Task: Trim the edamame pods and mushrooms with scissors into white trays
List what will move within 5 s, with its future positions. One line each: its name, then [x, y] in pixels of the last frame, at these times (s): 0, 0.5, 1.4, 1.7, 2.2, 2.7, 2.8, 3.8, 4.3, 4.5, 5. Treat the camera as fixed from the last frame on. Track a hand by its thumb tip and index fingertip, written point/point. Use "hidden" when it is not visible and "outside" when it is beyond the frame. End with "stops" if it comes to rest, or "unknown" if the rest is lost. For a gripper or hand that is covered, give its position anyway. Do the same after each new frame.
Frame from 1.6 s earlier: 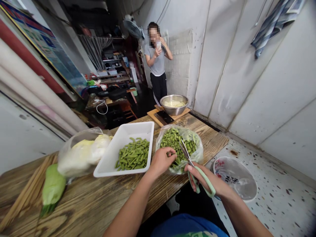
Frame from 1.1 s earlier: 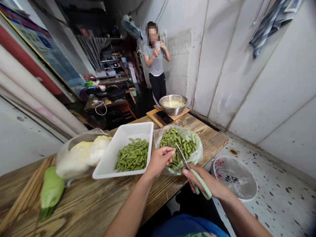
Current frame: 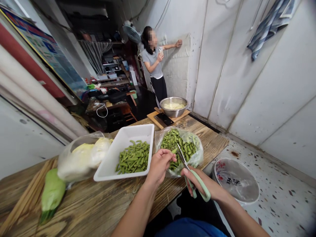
green-handled scissors: [189, 169] [188, 170] [192, 167] [191, 168] [190, 169] [189, 167] [188, 169] [193, 164] [191, 164] [191, 165] [190, 170]
left hand: [176, 152]/[172, 153] [178, 156]/[175, 158] [171, 158]/[173, 160] [172, 153]/[173, 152] [178, 157]/[175, 159] [177, 150]/[172, 152] [176, 150]/[171, 151] [156, 146]/[162, 144] [170, 161]/[171, 166] [167, 161]/[168, 166] [177, 156]/[174, 155]
right hand: [182, 169]/[184, 180] [180, 169]/[184, 179] [186, 167]/[188, 178] [182, 169]/[189, 181] [182, 171]/[190, 180] [187, 166]/[183, 179] [185, 168]/[184, 180] [194, 165]/[185, 173] [187, 166]/[183, 172] [187, 167]/[184, 174] [182, 172]/[186, 179]

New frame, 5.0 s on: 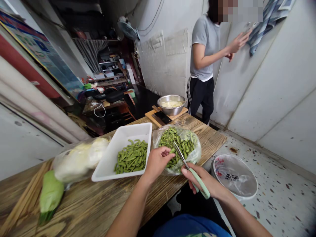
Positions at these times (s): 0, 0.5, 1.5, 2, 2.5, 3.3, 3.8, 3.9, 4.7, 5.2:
green edamame pod: hidden hidden hidden hidden hidden [174, 156] [165, 149] [167, 150] [145, 149] hidden
left hand: [175, 155]/[172, 154] [177, 155]/[174, 159] [174, 150]/[169, 151] [175, 153]/[173, 154] [150, 154]/[154, 151] [175, 158]/[176, 159] [168, 148]/[167, 149] [166, 146]/[164, 149] [151, 149]/[150, 148] [158, 157]/[161, 160]

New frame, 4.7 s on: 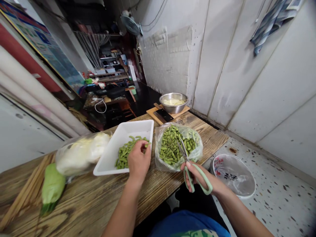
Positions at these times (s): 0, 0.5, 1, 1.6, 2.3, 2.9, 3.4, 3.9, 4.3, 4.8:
green-handled scissors: [189, 162] [189, 163] [189, 164] [188, 168] [189, 165] [187, 166] [191, 163] [193, 164] [193, 164] [192, 167]
left hand: [153, 146]/[152, 145] [160, 153]/[163, 157] [166, 147]/[167, 151] [174, 152]/[176, 154] [174, 150]/[173, 149] [175, 147]/[171, 149] [170, 145]/[167, 145] [173, 152]/[172, 157] [176, 149]/[179, 151] [177, 148]/[179, 153]
right hand: [184, 162]/[182, 171] [186, 163]/[184, 173] [185, 165]/[184, 175] [179, 170]/[186, 177] [181, 167]/[187, 175] [180, 166]/[182, 175] [185, 164]/[186, 173] [186, 165]/[187, 172] [186, 165]/[188, 173] [184, 168]/[190, 174]

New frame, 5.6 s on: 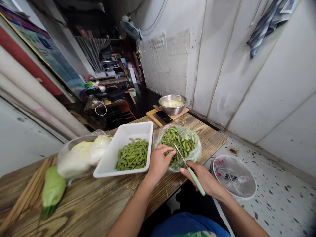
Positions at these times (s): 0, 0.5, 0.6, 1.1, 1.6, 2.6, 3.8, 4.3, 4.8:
green-handled scissors: [188, 167] [187, 165] [187, 164] [187, 164] [191, 160] [189, 166] [188, 166] stops
green edamame pod: [168, 153] [174, 150] [176, 151] [176, 152] [138, 150] hidden hidden hidden hidden
left hand: [174, 151]/[175, 150] [174, 148]/[170, 150] [176, 151]/[170, 154] [177, 154]/[172, 158] [147, 146]/[145, 146] [163, 152]/[163, 160] [176, 153]/[173, 153] [173, 148]/[169, 150] [174, 151]/[169, 154]
right hand: [180, 168]/[190, 176] [182, 165]/[180, 175] [183, 164]/[181, 174] [183, 164]/[181, 174] [187, 160]/[184, 170] [183, 167]/[187, 176] [179, 166]/[186, 175] [179, 167]/[182, 177] [179, 168]/[185, 177]

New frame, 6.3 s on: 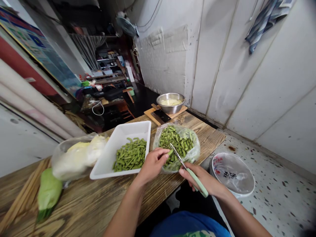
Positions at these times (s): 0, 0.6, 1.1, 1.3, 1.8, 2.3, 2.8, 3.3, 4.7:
left hand: [168, 154]/[172, 152] [171, 155]/[171, 155] [171, 149]/[164, 153] [172, 151]/[166, 157] [176, 154]/[170, 161] [154, 151]/[156, 152] [166, 161]/[170, 161] [172, 152]/[171, 152] [171, 150]/[169, 153]
right hand: [178, 170]/[185, 178] [176, 170]/[186, 177] [181, 165]/[179, 175] [180, 164]/[179, 174] [177, 167]/[183, 176] [181, 164]/[183, 174] [180, 167]/[184, 176] stops

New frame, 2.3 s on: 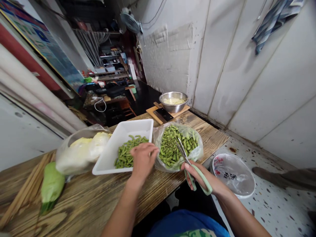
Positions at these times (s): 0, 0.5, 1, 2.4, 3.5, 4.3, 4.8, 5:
green-handled scissors: [190, 164] [190, 164] [188, 168] [188, 168] [187, 170] [188, 168] [187, 170] [187, 170]
left hand: [156, 149]/[158, 151] [168, 159]/[172, 160] [174, 150]/[174, 151] [174, 149]/[172, 152] [173, 151]/[173, 153] [174, 149]/[174, 148] [175, 154]/[171, 153] [176, 154]/[174, 153]
right hand: [184, 163]/[185, 173] [183, 166]/[186, 175] [180, 168]/[186, 177] [180, 166]/[184, 176] [179, 171]/[185, 178] [180, 168]/[185, 177] [179, 171]/[184, 178] [178, 171]/[184, 179]

